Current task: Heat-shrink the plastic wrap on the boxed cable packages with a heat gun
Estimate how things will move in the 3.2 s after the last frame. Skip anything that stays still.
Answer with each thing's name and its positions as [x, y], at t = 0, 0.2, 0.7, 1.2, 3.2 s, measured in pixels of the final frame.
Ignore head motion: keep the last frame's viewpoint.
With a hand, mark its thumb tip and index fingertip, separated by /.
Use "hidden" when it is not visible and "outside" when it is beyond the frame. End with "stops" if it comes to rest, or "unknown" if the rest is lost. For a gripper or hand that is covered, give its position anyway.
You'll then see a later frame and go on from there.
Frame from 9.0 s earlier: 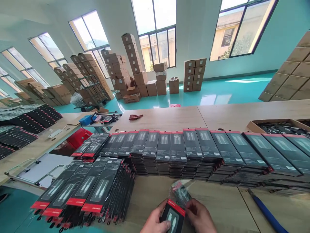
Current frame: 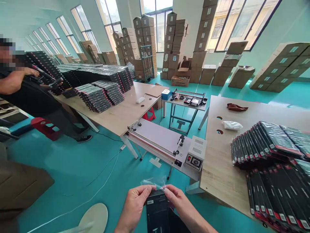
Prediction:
black and red cable box in clear plastic wrap: [157, 212] [153, 187] [152, 163] [145, 170] [146, 162]
left hand: [153, 185]/[157, 187] [150, 163]/[153, 166] [150, 142]/[151, 146] [145, 148]/[146, 148] unknown
right hand: [163, 192]/[159, 195] [157, 159]/[156, 165] [158, 146]/[157, 149] [146, 161]/[146, 165] [148, 155]/[148, 155]

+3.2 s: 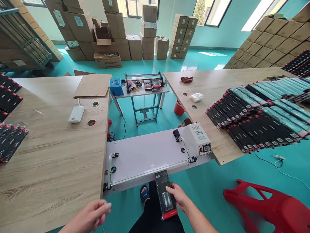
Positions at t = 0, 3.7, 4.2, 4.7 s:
black and red cable box in clear plastic wrap: [166, 194] [224, 148] stops
black and red cable box in clear plastic wrap: hidden outside outside [251, 189]
right hand: [165, 185]/[163, 186] outside outside/[294, 216] [270, 200]/[233, 189]

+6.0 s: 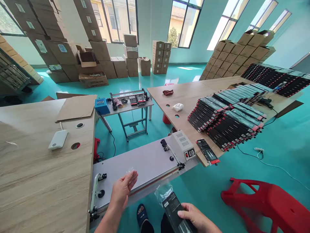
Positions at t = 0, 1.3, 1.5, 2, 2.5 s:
black and red cable box in clear plastic wrap: [177, 214] [158, 209] stops
left hand: [133, 173]/[136, 173] [127, 171]/[128, 172] [143, 173]/[137, 179] [150, 183]/[146, 182] [149, 178]/[146, 179]
right hand: [177, 214]/[176, 213] [156, 198]/[155, 200] stops

